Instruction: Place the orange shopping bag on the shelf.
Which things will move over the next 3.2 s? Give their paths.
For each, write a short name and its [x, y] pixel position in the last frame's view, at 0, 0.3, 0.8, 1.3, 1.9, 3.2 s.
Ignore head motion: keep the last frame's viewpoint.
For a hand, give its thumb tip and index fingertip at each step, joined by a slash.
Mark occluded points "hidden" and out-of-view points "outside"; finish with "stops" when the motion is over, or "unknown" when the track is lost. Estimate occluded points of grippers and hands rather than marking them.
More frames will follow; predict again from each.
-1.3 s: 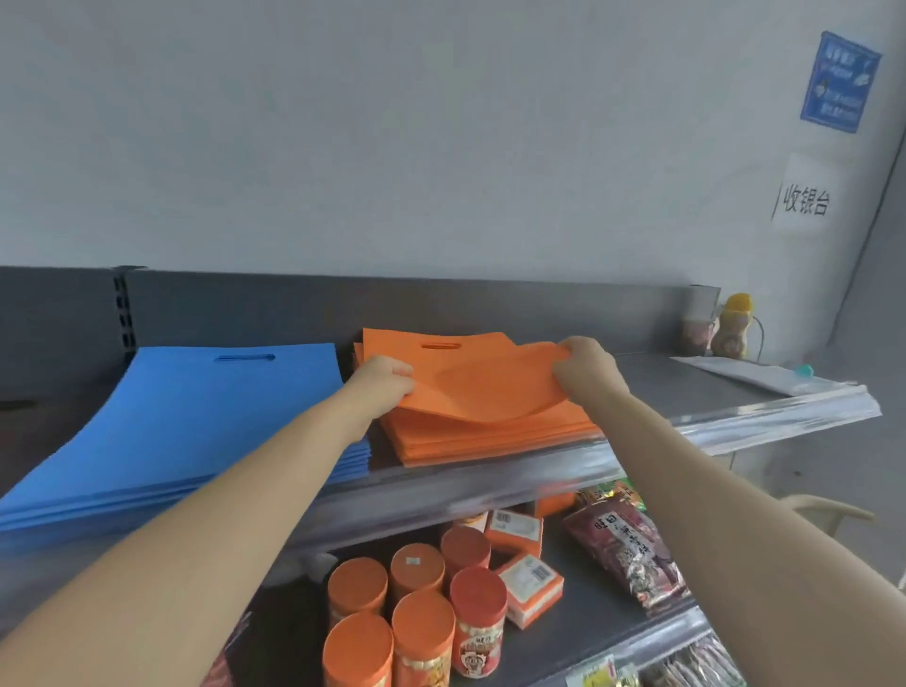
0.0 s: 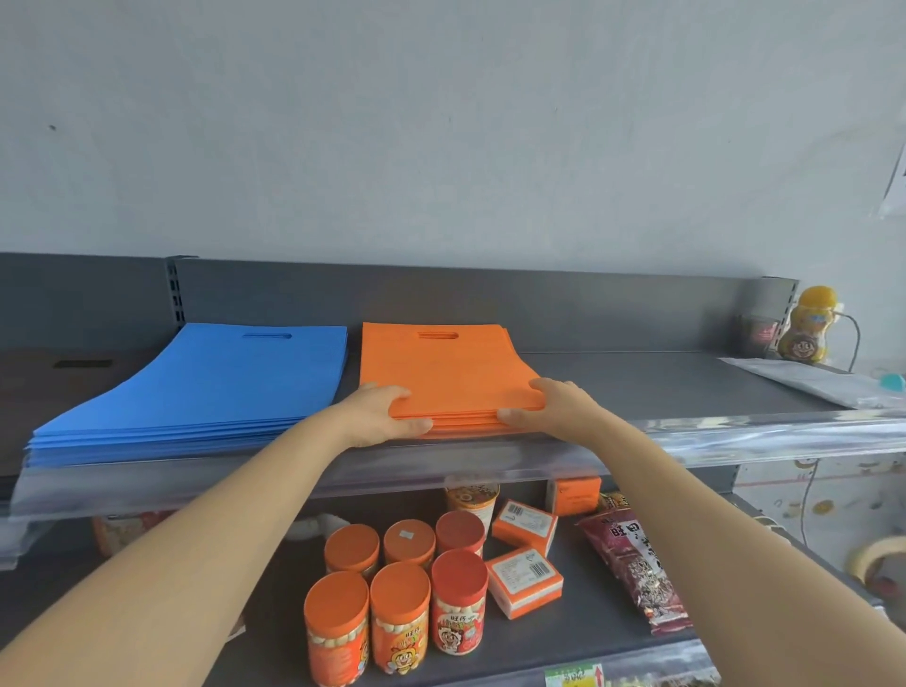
orange shopping bag: [446, 368] [445, 369] [449, 369] [452, 371] [454, 390] [447, 371]
left hand: [435, 420]/[411, 388] [429, 416]/[406, 390] [437, 414]/[410, 388] [404, 346]/[389, 332] [387, 349]/[373, 343] [391, 392]/[376, 368]
right hand: [493, 410]/[528, 380] [500, 399]/[538, 420] [510, 389]/[530, 398] [527, 368]/[538, 362] [494, 346]/[507, 344] [529, 386]/[536, 387]

